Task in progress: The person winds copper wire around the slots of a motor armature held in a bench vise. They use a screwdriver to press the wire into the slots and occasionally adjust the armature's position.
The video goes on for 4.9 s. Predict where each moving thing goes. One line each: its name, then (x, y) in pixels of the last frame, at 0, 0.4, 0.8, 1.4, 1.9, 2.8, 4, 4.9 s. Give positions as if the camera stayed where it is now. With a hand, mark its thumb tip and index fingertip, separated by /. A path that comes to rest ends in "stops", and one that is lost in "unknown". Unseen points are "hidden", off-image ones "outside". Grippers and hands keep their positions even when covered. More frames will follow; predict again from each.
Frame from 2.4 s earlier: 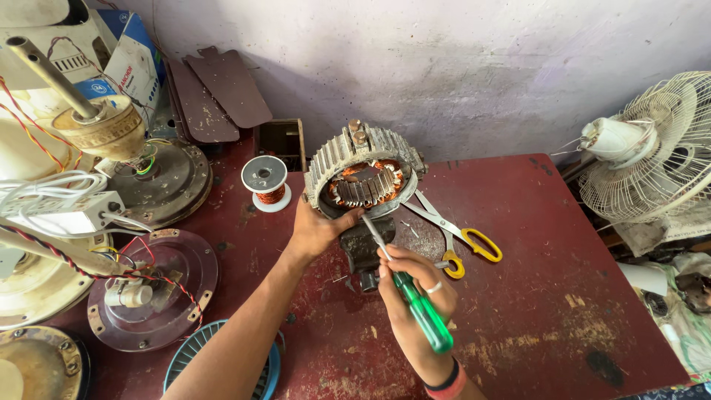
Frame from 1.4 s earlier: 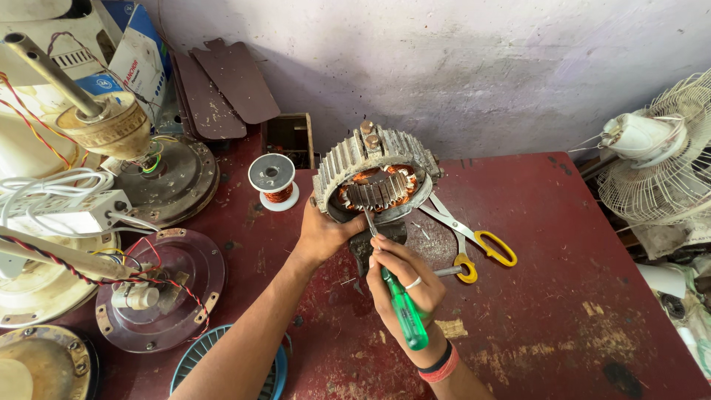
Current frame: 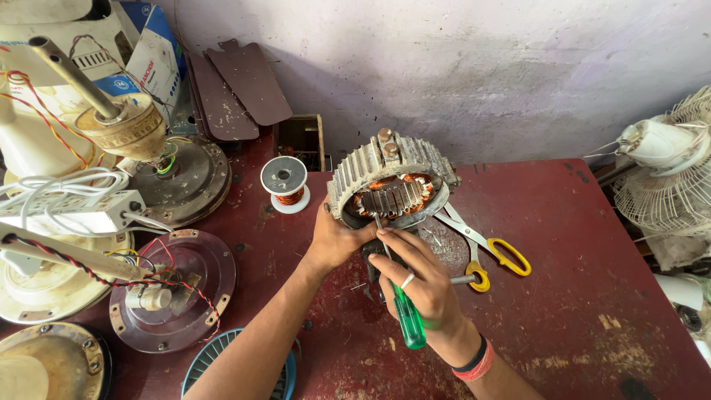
green-handled screwdriver: (398, 288) (400, 284) (415, 307) (412, 297) (415, 296) (394, 287) (394, 280) (402, 298)
right hand: (382, 271)/(376, 256) (379, 260)/(380, 254) (388, 284)/(392, 266) (391, 281)/(399, 272) (392, 276)/(402, 270) (378, 270)/(385, 266) (373, 258)/(378, 250) (386, 281)/(385, 272)

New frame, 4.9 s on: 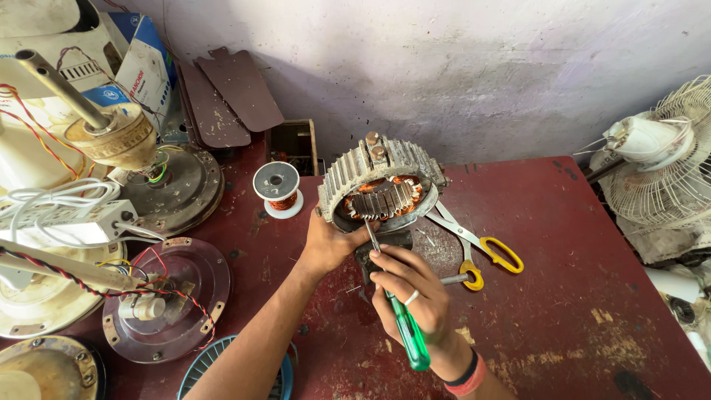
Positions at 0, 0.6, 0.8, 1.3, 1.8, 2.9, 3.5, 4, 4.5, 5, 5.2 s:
green-handled screwdriver: (394, 299) (396, 297) (396, 297) (398, 292) (381, 294) (385, 277) (401, 287) (471, 274) (452, 235) (425, 222) (440, 249)
right hand: (378, 282)/(376, 274) (380, 285)/(379, 276) (378, 289)/(376, 275) (380, 274)/(378, 265) (366, 273)/(365, 263) (371, 254)/(371, 241) (380, 270)/(380, 258) (438, 258)/(441, 248) (417, 229)/(422, 234) (394, 219)/(404, 223) (402, 230)/(416, 235)

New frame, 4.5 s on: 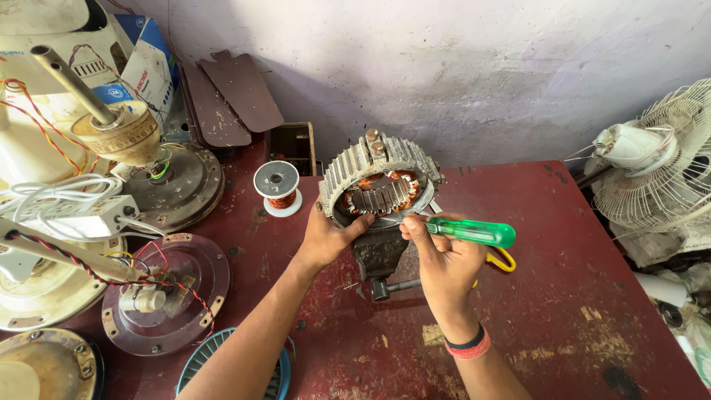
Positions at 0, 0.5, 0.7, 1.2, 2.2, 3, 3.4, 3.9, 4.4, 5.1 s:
green-handled screwdriver: (444, 227) (419, 215) (433, 241) (440, 267) (448, 273) (419, 278) (413, 274) (405, 262) (403, 258) (406, 277)
right hand: (412, 220)/(416, 226) (389, 212)/(399, 216) (397, 222)/(410, 228) (411, 242)/(425, 245) (423, 243)/(436, 247) (401, 242)/(412, 255) (395, 241)/(408, 249) (387, 226)/(398, 235) (386, 218)/(395, 229) (389, 239)/(399, 254)

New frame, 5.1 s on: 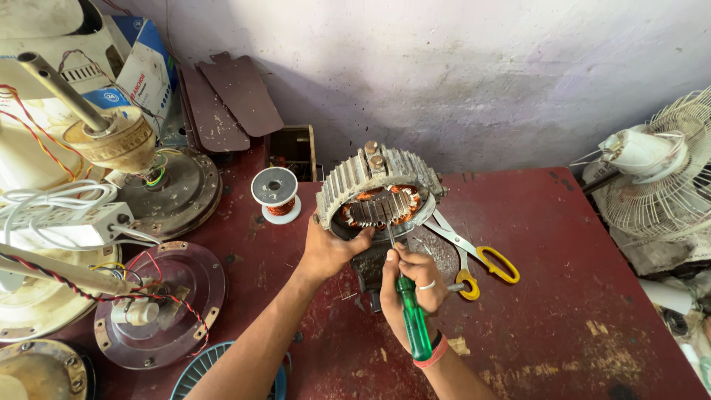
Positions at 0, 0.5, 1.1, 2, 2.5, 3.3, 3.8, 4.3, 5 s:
green-handled screwdriver: (407, 292) (408, 295) (423, 294) (413, 294) (406, 272) (486, 337) (500, 336) (476, 342) (476, 342)
left hand: (373, 233)/(363, 203) (373, 233)/(364, 204) (373, 232)/(364, 204) (373, 233)/(367, 211) (373, 231)/(366, 206) (373, 234)/(358, 198) (378, 239)/(358, 195) (379, 235)/(361, 192) (371, 234)/(335, 178)
right hand: (389, 252)/(400, 268) (389, 258)/(398, 271) (400, 261)/(412, 269) (391, 258)/(402, 267) (386, 237)/(399, 249) (448, 289)/(458, 300) (478, 319)/(485, 328) (457, 272)/(463, 269) (386, 232)/(387, 232)

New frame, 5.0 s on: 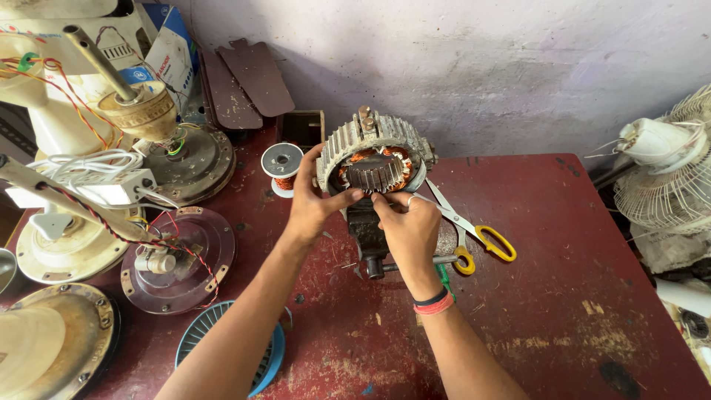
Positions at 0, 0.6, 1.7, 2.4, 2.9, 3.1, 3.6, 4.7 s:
thin copper wire strand: (374, 197) (378, 215) (371, 195) (380, 216) (370, 266) (371, 265) (401, 195) (379, 225)
left hand: (361, 196)/(331, 145) (373, 200)/(364, 171) (374, 196)/(364, 171) (372, 198)/(361, 169) (372, 196)/(362, 168) (374, 197)/(364, 169) (373, 204)/(363, 175) (366, 197)/(357, 170)
right hand: (375, 196)/(378, 197) (382, 225)/(382, 229) (371, 197)/(375, 200) (392, 222)/(385, 233) (362, 340)/(364, 348) (365, 352)/(365, 357) (418, 197)/(420, 205) (383, 231)/(393, 235)

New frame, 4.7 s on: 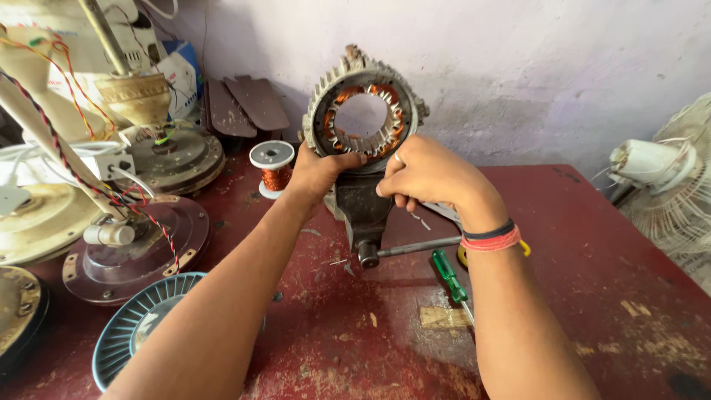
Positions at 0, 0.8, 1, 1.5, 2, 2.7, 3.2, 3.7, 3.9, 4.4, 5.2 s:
thin copper wire strand: (378, 183) (383, 220) (373, 173) (355, 142) (356, 140) (356, 138) (359, 142) (358, 144) (358, 143) (356, 141) (353, 135)
left hand: (362, 160)/(353, 137) (363, 188)/(373, 168) (365, 185)/(366, 166) (355, 182)/(351, 147) (352, 183)/(348, 148) (349, 202)/(333, 152) (300, 173)/(289, 152) (349, 152)/(321, 113) (359, 153)/(328, 115) (360, 153)/(339, 120) (357, 153)/(347, 126)
right hand: (382, 190)/(394, 198) (384, 202)/(392, 205) (379, 166)/(383, 170) (361, 132)/(363, 135) (362, 130)/(363, 126) (359, 129)/(360, 127) (363, 129)/(360, 128) (364, 129)/(361, 126) (362, 129)/(361, 127) (359, 130)/(358, 126) (357, 127)/(359, 120)

